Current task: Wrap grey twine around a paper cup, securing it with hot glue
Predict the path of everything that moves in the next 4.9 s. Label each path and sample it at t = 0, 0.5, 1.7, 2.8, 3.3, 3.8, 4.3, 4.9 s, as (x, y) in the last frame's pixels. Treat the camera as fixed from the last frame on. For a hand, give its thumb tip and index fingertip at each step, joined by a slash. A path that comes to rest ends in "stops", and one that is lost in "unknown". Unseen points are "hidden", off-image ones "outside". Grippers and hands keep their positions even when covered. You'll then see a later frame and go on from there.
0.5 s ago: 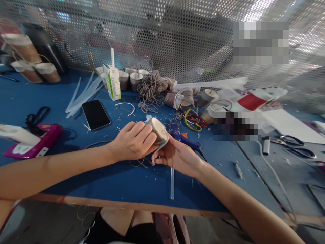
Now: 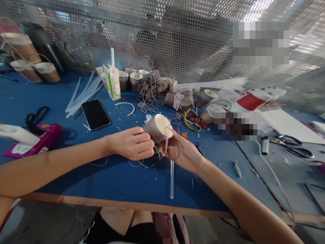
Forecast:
twine-wrapped paper cup: (158, 128) (166, 120) (158, 131) (165, 124) (161, 128) (153, 127) (152, 123) (151, 125)
loose strand of grey twine: (140, 161) (140, 161) (140, 161) (140, 161) (140, 161) (140, 161) (140, 161) (144, 151)
right hand: (165, 127)/(162, 136) (173, 120)/(170, 125) (166, 143)/(165, 119) (168, 141)/(177, 113) (167, 141)/(172, 113) (165, 146)/(174, 113) (164, 145)/(163, 128) (189, 140)/(174, 143)

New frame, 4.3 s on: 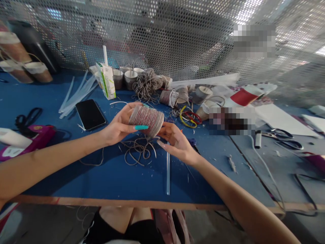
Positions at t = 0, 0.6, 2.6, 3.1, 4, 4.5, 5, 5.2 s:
twine-wrapped paper cup: (147, 121) (146, 123) (138, 118) stops
blue hot glue gun: (175, 129) (175, 129) (192, 131) (190, 131) (189, 132) (188, 134) (192, 132) (192, 131)
left hand: (142, 129)/(140, 106) (144, 126)/(141, 112) (133, 113)/(132, 105) (135, 115)/(134, 106) stops
right hand: (159, 142)/(159, 126) (183, 136)/(169, 140) (185, 145)/(184, 143) (184, 145)/(182, 145) (185, 146)/(184, 144) (185, 147)/(178, 144) (186, 145)/(183, 143) (186, 144)/(186, 143)

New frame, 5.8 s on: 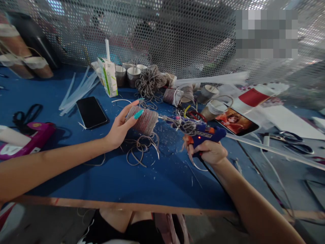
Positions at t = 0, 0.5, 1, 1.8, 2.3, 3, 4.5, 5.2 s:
twine-wrapped paper cup: (143, 120) (142, 120) (143, 121) (148, 126) (152, 130) (154, 134) (156, 139) (157, 140)
blue hot glue gun: (201, 131) (190, 127) (175, 123) stops
loose strand of grey twine: (140, 148) (140, 148) (140, 148) (140, 149) (140, 150) (140, 153) (139, 155) (139, 156)
left hand: (138, 115)/(139, 102) (135, 113)/(137, 103) (138, 114)/(138, 107) (146, 122)/(145, 112) (149, 131)/(150, 114) (150, 135)/(154, 119) (149, 144)/(156, 125) (148, 148)/(157, 128)
right hand: (193, 145)/(190, 144) (187, 137)/(189, 132) (184, 139)/(172, 130) (171, 130)/(169, 141) (172, 126)/(168, 136) (178, 123)/(175, 134) (175, 126)/(176, 136) (173, 127)/(177, 138)

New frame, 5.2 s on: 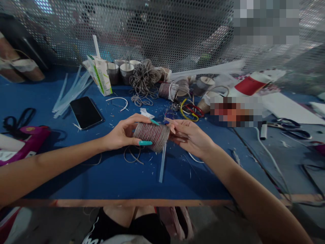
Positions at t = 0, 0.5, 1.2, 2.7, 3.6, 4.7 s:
twine-wrapped paper cup: (152, 136) (152, 136) (152, 136) (142, 115) (124, 112) (133, 116)
blue hot glue gun: (171, 117) (171, 117) (171, 117) (171, 117) (171, 117) (174, 126)
loose strand of grey twine: (135, 152) (135, 152) (135, 152) (139, 145) (139, 142) (138, 144)
left hand: (144, 144)/(151, 123) (144, 146)/(151, 124) (144, 144)/(151, 122) (143, 130)/(137, 106) (118, 122)/(117, 102) (119, 119)/(129, 106)
right hand: (167, 121)/(172, 132) (167, 122)/(172, 133) (167, 120)/(175, 135) (164, 149)/(156, 141) (175, 115)/(184, 124) (180, 133)/(185, 125)

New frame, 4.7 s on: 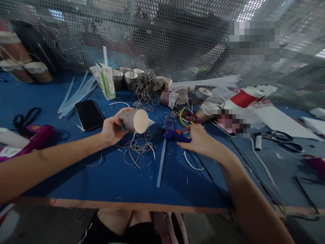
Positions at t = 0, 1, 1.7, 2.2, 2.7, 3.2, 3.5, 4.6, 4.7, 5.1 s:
blue hot glue gun: (173, 132) (196, 124) (191, 129) (190, 129) (190, 129) (190, 130) (190, 130) (188, 131) stops
left hand: (121, 122)/(131, 111) (132, 132)/(135, 115) (132, 132)/(135, 113) (132, 132)/(135, 113) (132, 132)/(135, 113) (131, 132)/(134, 113) (131, 131)/(133, 112) (131, 129)/(132, 111) stops
right hand: (178, 140)/(184, 132) (179, 122)/(179, 129) (169, 134)/(179, 144) (171, 136)/(179, 143) (171, 137)/(181, 146) (172, 139)/(182, 147) (172, 140)/(183, 149) (174, 143)/(184, 150) stops

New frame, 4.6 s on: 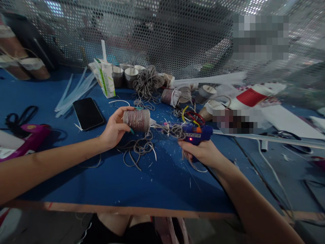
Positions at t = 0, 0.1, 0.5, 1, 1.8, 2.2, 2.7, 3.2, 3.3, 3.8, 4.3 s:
twine-wrapped paper cup: (137, 121) (137, 121) (136, 121) (136, 121) (140, 122) (142, 124) (146, 127) (149, 132) (149, 132) (152, 133) (153, 137)
blue hot glue gun: (192, 132) (192, 132) (191, 133) (190, 133) (191, 122) (178, 134) (176, 125) stops
loose strand of grey twine: (138, 149) (138, 149) (138, 149) (138, 149) (138, 149) (138, 149) (139, 150) (139, 151) (139, 150) (136, 155) (135, 156)
left hand: (131, 129)/(132, 110) (130, 129)/(132, 110) (130, 129)/(132, 110) (130, 128)/(132, 110) (133, 129)/(136, 111) (135, 131)/(138, 111) (139, 135)/(143, 116) (140, 141)/(146, 120) (141, 141)/(146, 120) (143, 143)/(150, 122) (145, 145)/(154, 127)
right hand: (176, 144)/(187, 152) (177, 144)/(187, 152) (176, 145)/(186, 152) (177, 146)/(186, 153) (177, 130)/(190, 134) (181, 141)/(187, 128) (157, 142)/(154, 135) (172, 137)/(163, 135) (176, 135)/(167, 139) (183, 127)/(180, 132) (183, 124)/(179, 129)

